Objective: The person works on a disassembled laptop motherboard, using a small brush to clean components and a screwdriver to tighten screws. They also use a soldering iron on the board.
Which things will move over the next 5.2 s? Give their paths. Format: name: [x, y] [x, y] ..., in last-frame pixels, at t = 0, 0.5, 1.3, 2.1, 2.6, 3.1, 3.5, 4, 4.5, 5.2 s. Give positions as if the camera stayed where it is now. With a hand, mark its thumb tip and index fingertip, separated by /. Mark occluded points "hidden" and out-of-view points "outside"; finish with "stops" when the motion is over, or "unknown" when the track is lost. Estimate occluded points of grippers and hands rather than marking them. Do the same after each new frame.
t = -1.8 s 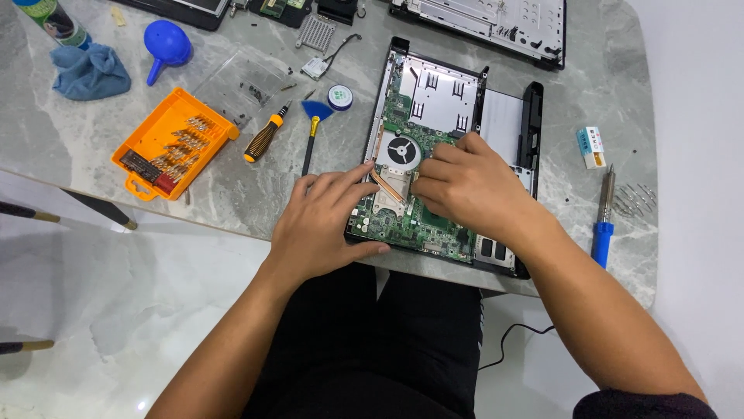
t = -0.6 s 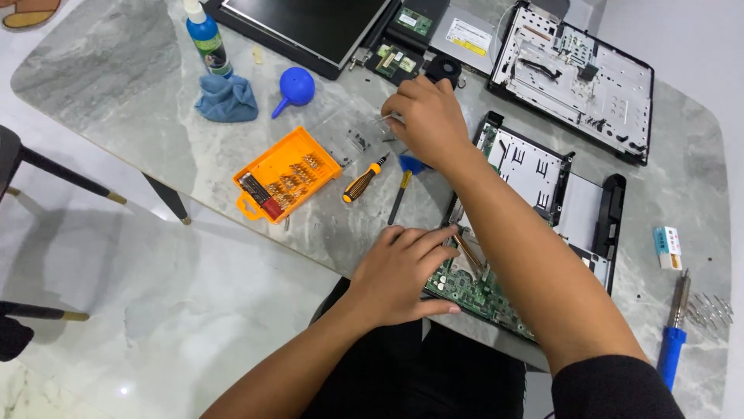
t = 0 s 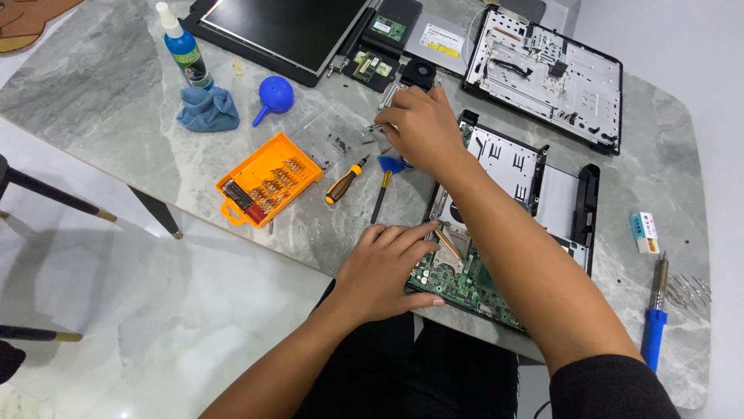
metal tweezers: [375, 127] [393, 115] hidden hidden hidden [585, 267] [637, 309] [633, 298] [629, 297] [625, 295]
left hand: [439, 301]/[437, 247] [441, 301]/[438, 247] [443, 302]/[439, 251] [443, 301]/[440, 248] [442, 301]/[439, 248] [443, 301]/[439, 249] [441, 300]/[449, 255] [443, 301]/[456, 248] [441, 300]/[445, 265] [439, 269]/[445, 263]
right hand: [387, 127]/[385, 126] [406, 116]/[400, 112] [491, 256]/[488, 254] [489, 258]/[488, 257] [490, 260]/[491, 260] [588, 270]/[585, 257] [639, 327]/[645, 308] [609, 317]/[606, 300] [606, 314]/[603, 301] [601, 313]/[603, 300]

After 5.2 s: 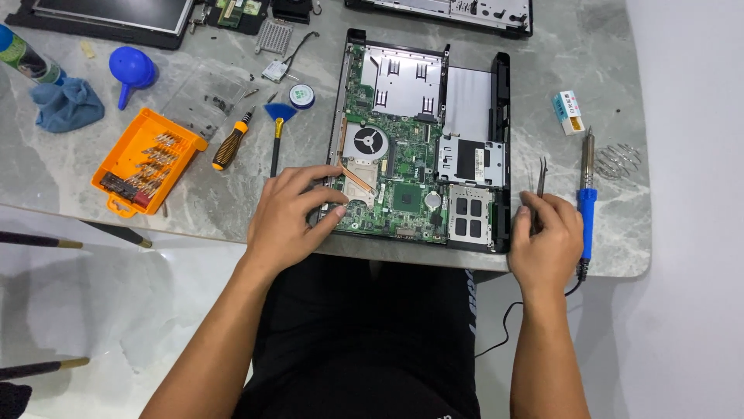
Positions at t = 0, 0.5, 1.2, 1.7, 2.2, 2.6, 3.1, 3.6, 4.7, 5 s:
orange and black screwdriver: [231, 143] [231, 143] [231, 143] [238, 149] [366, 242] [449, 186] [398, 186] [371, 188] [366, 194] [371, 187]
metal tweezers: [541, 184] [556, 183] [530, 186] [529, 188] [520, 199] stops
left hand: [342, 208]/[348, 201] [342, 207]/[346, 202] [271, 178]/[276, 161] [231, 171]/[239, 149] [367, 274]/[355, 250] [372, 225]/[365, 204] [379, 230]/[361, 214] stops
right hand: [526, 209]/[525, 195] [538, 218]/[533, 188] [537, 216]/[527, 196] [531, 209]/[528, 197] [417, 257]/[413, 256] [425, 190]/[437, 171] [378, 197]/[394, 176] [357, 203]/[368, 159] [357, 208]/[358, 173] [379, 189]/[373, 158]

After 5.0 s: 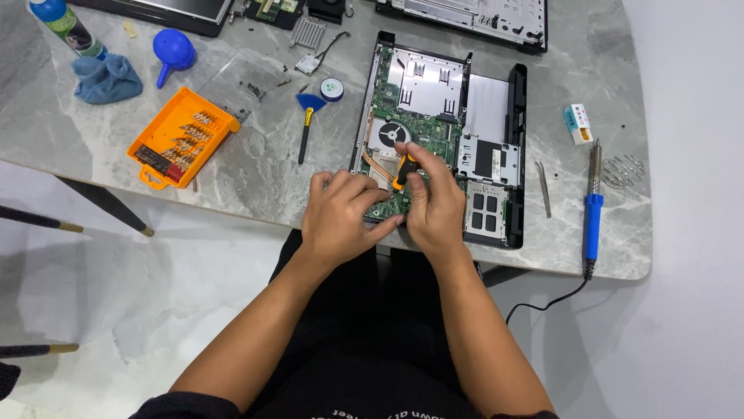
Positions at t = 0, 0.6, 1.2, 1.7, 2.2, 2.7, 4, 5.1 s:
right hand: [413, 173]/[410, 143] [406, 176]/[416, 148] [415, 171]/[408, 145] [409, 167]/[397, 148] [400, 174]/[399, 150] [396, 176]/[403, 156] [398, 173]/[397, 156] [405, 168]/[394, 152]

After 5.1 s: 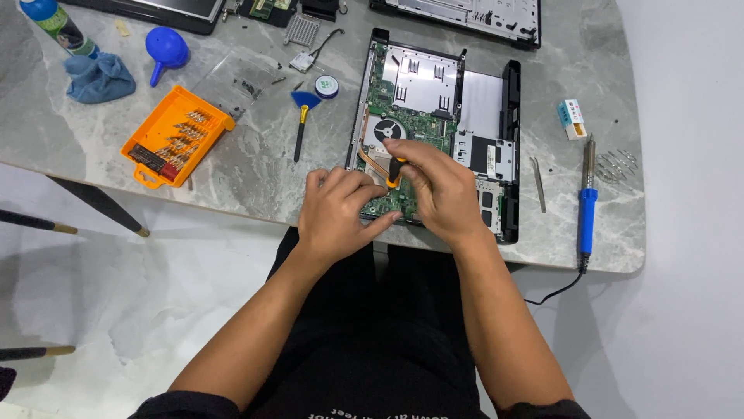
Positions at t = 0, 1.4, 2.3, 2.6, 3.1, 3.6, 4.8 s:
orange and black screwdriver: [395, 170] [399, 168] [381, 164] [375, 170] [381, 161] [371, 159] [368, 163]
left hand: [395, 211]/[383, 194] [351, 193]/[358, 183] [354, 192]/[362, 186] [360, 184]/[371, 163] [380, 184]/[368, 170] [374, 179]/[370, 171] [373, 184]/[361, 169]
right hand: [400, 163]/[389, 147] [405, 166]/[393, 143] [380, 163]/[379, 142] [368, 161]/[366, 151] [361, 166]/[366, 153] [379, 148]/[361, 137] [362, 155]/[355, 145]

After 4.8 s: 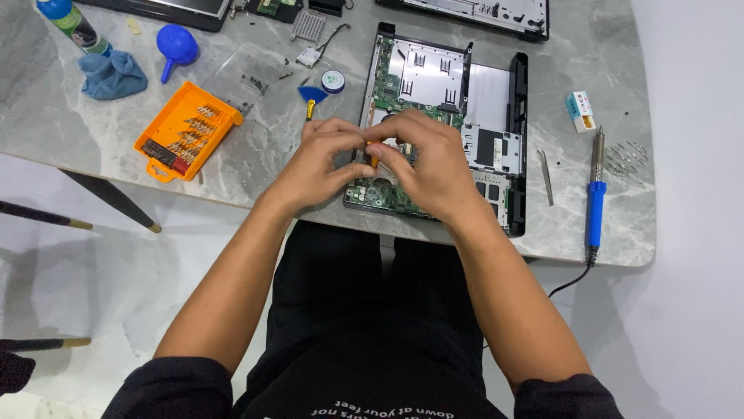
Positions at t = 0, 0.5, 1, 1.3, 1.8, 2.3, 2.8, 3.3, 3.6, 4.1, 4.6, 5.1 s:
orange and black screwdriver: [373, 154] [377, 151] [377, 148] [375, 156] [372, 150] [377, 159] [371, 151] [388, 145] [376, 153] [384, 145] [464, 82] [429, 103]
left hand: [379, 175]/[366, 161] [385, 179]/[366, 161] [376, 172]/[364, 161] [381, 179]/[366, 160] [374, 172]/[364, 163] [381, 180]/[368, 164] [382, 178]/[363, 167] [379, 173]/[371, 161] [372, 173]/[356, 162] [379, 176]/[371, 156] [368, 174]/[368, 173] [367, 182]/[368, 177]
right hand: [367, 145]/[361, 135] [368, 148]/[372, 137] [380, 150]/[371, 131] [369, 145]/[373, 139] [379, 141]/[361, 131] [368, 146]/[373, 142] [372, 149]/[366, 126] [374, 148]/[371, 135] [377, 155]/[356, 141] [369, 151]/[367, 122] [473, 68]/[478, 61] [413, 105]/[420, 78]

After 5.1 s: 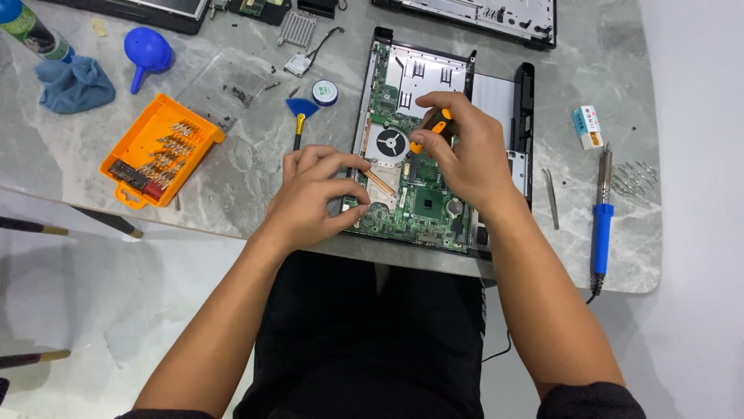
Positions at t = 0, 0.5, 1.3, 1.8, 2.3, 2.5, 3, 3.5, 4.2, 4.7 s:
orange and black screwdriver: [431, 129] [415, 139] [410, 139] [404, 136] [411, 138] [420, 142] [404, 124] [389, 133] [377, 138] [381, 140]
left hand: [363, 210]/[364, 206] [363, 212]/[364, 203] [363, 210]/[364, 206] [361, 210]/[362, 206] [360, 211]/[371, 172] [367, 216]/[364, 140] [367, 215]/[360, 134] [366, 216]/[359, 133] [366, 215]/[360, 138] [366, 217]/[363, 140]
right hand: [414, 130]/[422, 101] [396, 138]/[398, 104] [402, 125]/[401, 109] [386, 139]/[400, 111] [404, 131]/[403, 111] [409, 134]/[414, 116] [405, 114]/[411, 93] [390, 121]/[387, 106] [362, 131]/[374, 119] [378, 127]/[378, 116]

